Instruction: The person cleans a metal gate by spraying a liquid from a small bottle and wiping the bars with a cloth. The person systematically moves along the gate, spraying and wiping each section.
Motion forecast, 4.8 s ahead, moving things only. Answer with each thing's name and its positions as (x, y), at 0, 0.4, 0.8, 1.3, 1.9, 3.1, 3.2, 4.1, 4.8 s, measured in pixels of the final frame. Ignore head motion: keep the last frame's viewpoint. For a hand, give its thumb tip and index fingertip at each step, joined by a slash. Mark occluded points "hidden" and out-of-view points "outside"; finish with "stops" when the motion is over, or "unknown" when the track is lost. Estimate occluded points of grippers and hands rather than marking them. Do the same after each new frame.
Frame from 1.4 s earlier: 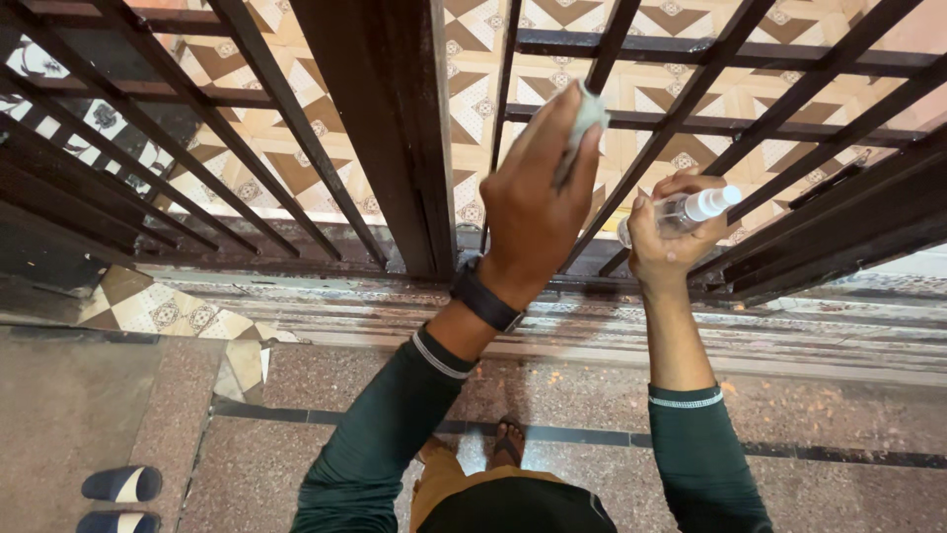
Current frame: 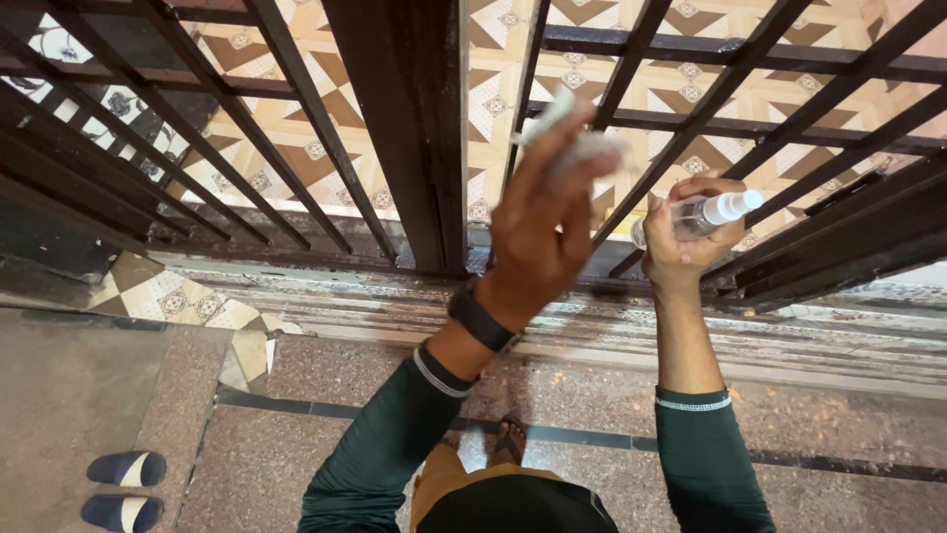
small white cloth: (567, 133) (546, 107) (543, 113) (587, 166) (594, 154) (548, 249) (545, 253) (577, 178) (577, 187)
left hand: (582, 179)/(607, 149) (572, 166)/(578, 96) (557, 175)/(580, 105) (573, 160)/(588, 130) (611, 140)/(584, 156) (553, 239)/(542, 242) (547, 246)/(543, 244) (597, 180)/(582, 170) (587, 187)/(567, 183)

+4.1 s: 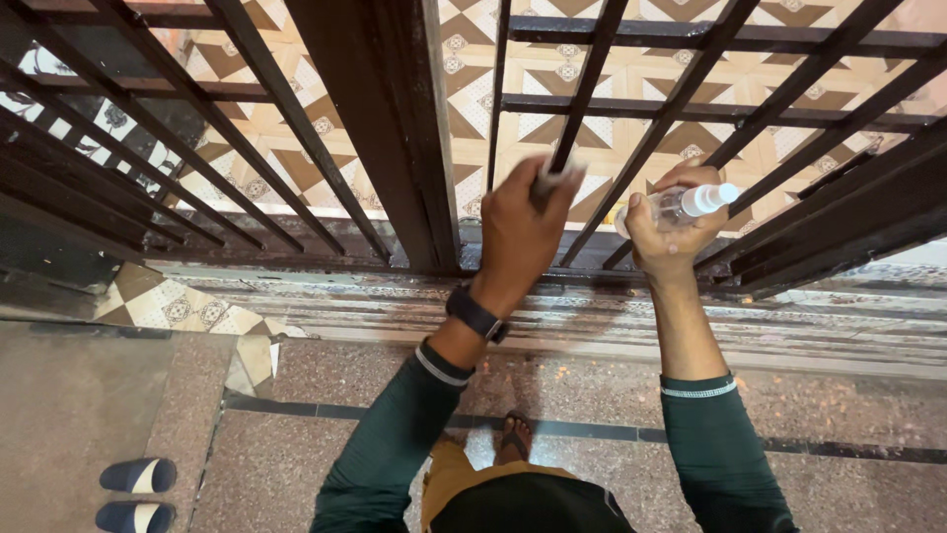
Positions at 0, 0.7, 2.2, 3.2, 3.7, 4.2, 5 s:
small white cloth: (558, 172) (559, 181) (566, 141) (514, 269) (544, 256) stops
left hand: (578, 173)/(563, 163) (570, 181)/(550, 177) (583, 150)/(568, 125) (527, 279)/(524, 256) (561, 281)/(557, 239) (555, 282)/(558, 238) (541, 279)/(550, 244)

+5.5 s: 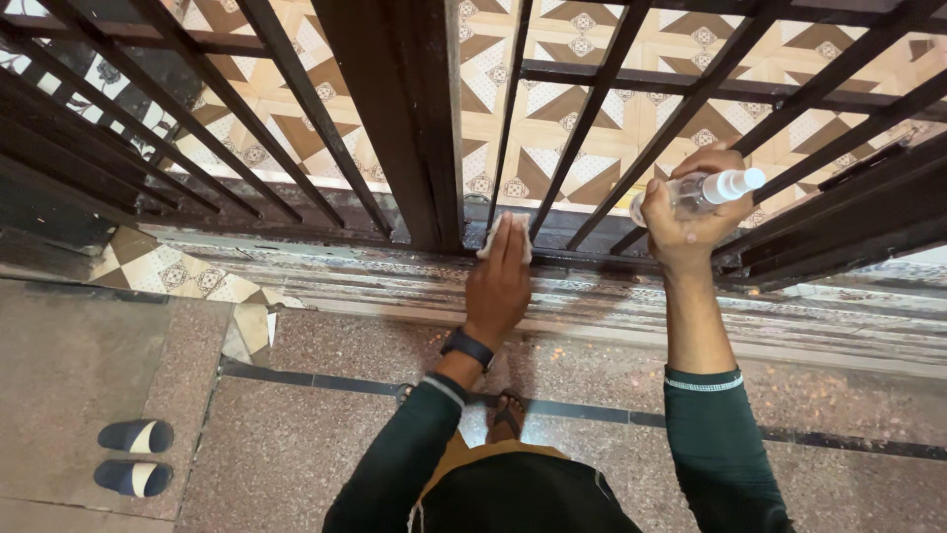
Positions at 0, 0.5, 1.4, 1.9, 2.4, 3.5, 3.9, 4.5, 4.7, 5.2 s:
small white cloth: (506, 235) (512, 226) (512, 237) (537, 232) (541, 232) (511, 258) (510, 257) (522, 255) (541, 262) (533, 262)
left hand: (515, 262)/(513, 224) (515, 253)/(518, 213) (513, 272)/(520, 231) (531, 256)/(537, 224) (530, 246)/(537, 216) (494, 244)/(521, 251) (500, 255)/(523, 256) (518, 252)/(536, 252) (532, 265)/(551, 263) (524, 263)/(545, 263)

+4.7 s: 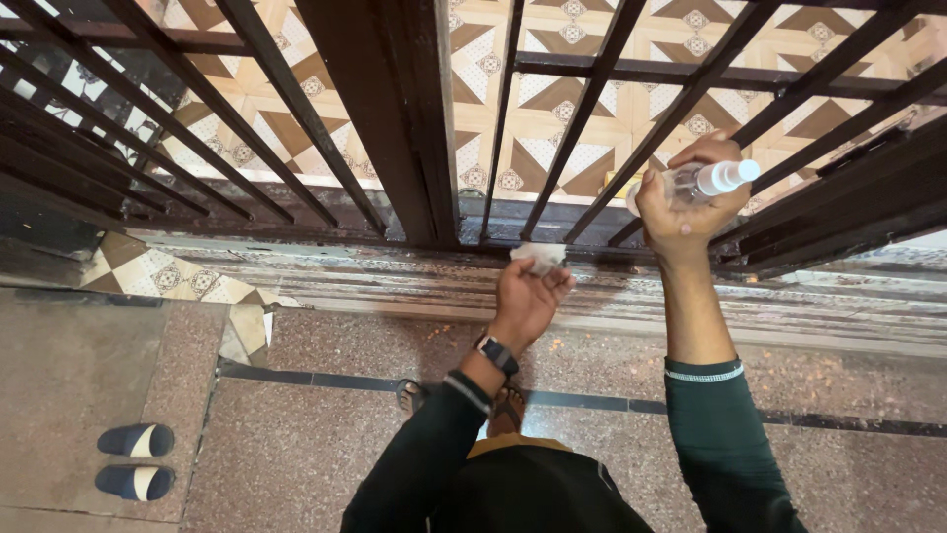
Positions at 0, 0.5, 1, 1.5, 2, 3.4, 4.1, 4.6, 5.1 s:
small white cloth: (539, 256) (531, 257) (521, 255) (482, 32) (476, 159) (475, 230) (418, 2) (373, 14) (433, 77)
small clear spray bottle: (694, 184) (696, 183) (690, 181) (692, 179) (696, 178) (691, 179) (695, 180) (692, 179) (654, 202)
left hand: (530, 260)/(548, 257) (521, 257)/(543, 256) (512, 254)/(536, 251) (526, 91)/(512, 50) (496, 205)/(487, 166) (476, 245)/(473, 217) (397, 16)/outside (371, 63)/(350, 36) (428, 115)/(435, 59)
right hand: (650, 173)/(679, 164) (649, 169)/(682, 162) (646, 165)/(681, 159) (649, 161)/(683, 159) (656, 160)/(686, 159) (652, 161)/(678, 164) (653, 164)/(686, 161) (650, 164)/(683, 161) (625, 189)/(650, 181)

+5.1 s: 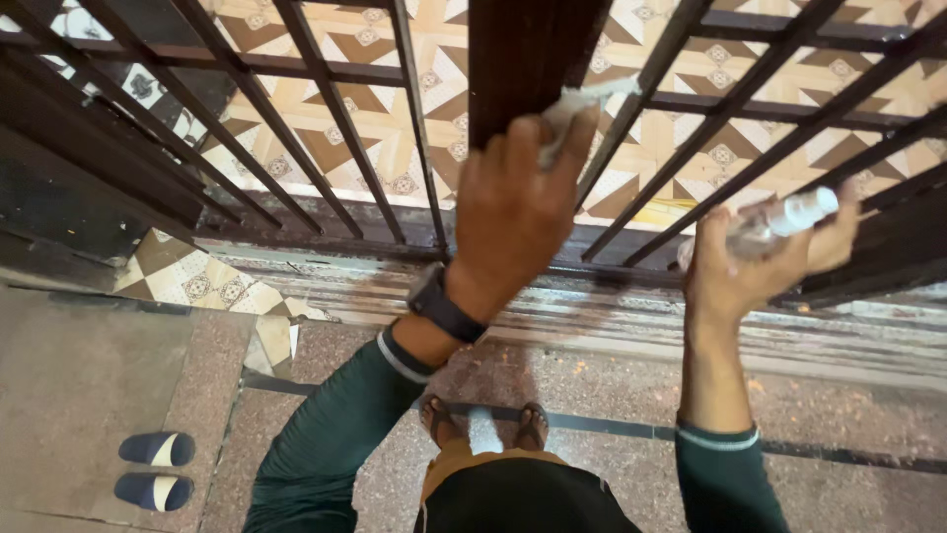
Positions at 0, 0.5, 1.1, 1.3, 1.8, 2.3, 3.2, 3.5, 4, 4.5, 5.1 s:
small white cloth: (577, 110) (574, 131) (525, 244) (521, 249) (582, 117) (541, 201) (453, 158) (450, 158) (454, 162) (450, 161) (460, 171)
small clear spray bottle: (762, 230) (634, 257) (644, 209) (620, 203) (623, 202) (613, 212) (562, 224) (546, 224) (586, 211) (631, 178) (588, 197)
left hand: (562, 144)/(586, 94) (568, 185)/(572, 110) (521, 271)/(523, 227) (516, 273)/(520, 234) (563, 177)/(582, 104) (529, 227)/(542, 187) (443, 178)/(447, 160) (443, 169)/(445, 161) (441, 174)/(448, 161) (441, 178)/(440, 162) (456, 186)/(455, 168)
right hand: (728, 216)/(763, 210) (592, 248)/(621, 234) (601, 204)/(627, 184) (592, 196)/(615, 182) (591, 190)/(618, 176) (579, 207)/(614, 183) (544, 235)/(564, 196) (534, 240)/(545, 203) (549, 216)/(622, 130) (566, 164)/(642, 110) (548, 181)/(595, 138)

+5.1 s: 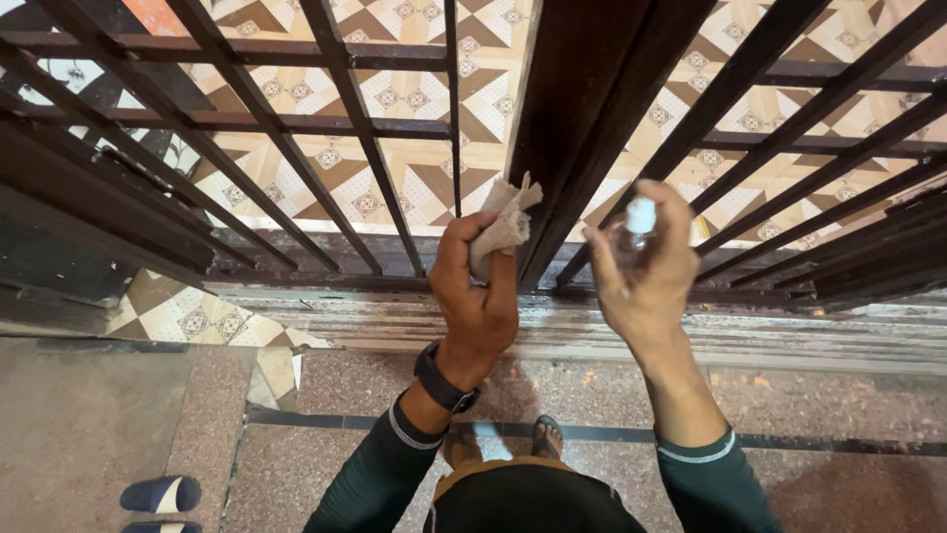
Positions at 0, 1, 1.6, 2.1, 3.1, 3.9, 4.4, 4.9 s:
small white cloth: (505, 221) (588, 246) (560, 280) (618, 130) (546, 271) (558, 243) (511, 127) (507, 219)
small clear spray bottle: (635, 238) (649, 267) (628, 261) (653, 272) (643, 276) (627, 274) (613, 273) (594, 271)
left hand: (502, 236)/(500, 218) (568, 254)/(587, 206) (564, 285)/(556, 268) (632, 170)/(650, 134) (554, 276)/(563, 245) (552, 258)/(580, 230) (513, 172)/(502, 126) (523, 227)/(489, 182)
right hand: (588, 222)/(642, 182) (596, 261)/(666, 226) (585, 253)/(647, 211) (627, 265)/(695, 222) (619, 272)/(678, 216) (602, 272)/(669, 215) (586, 270)/(652, 207) (571, 270)/(630, 209)

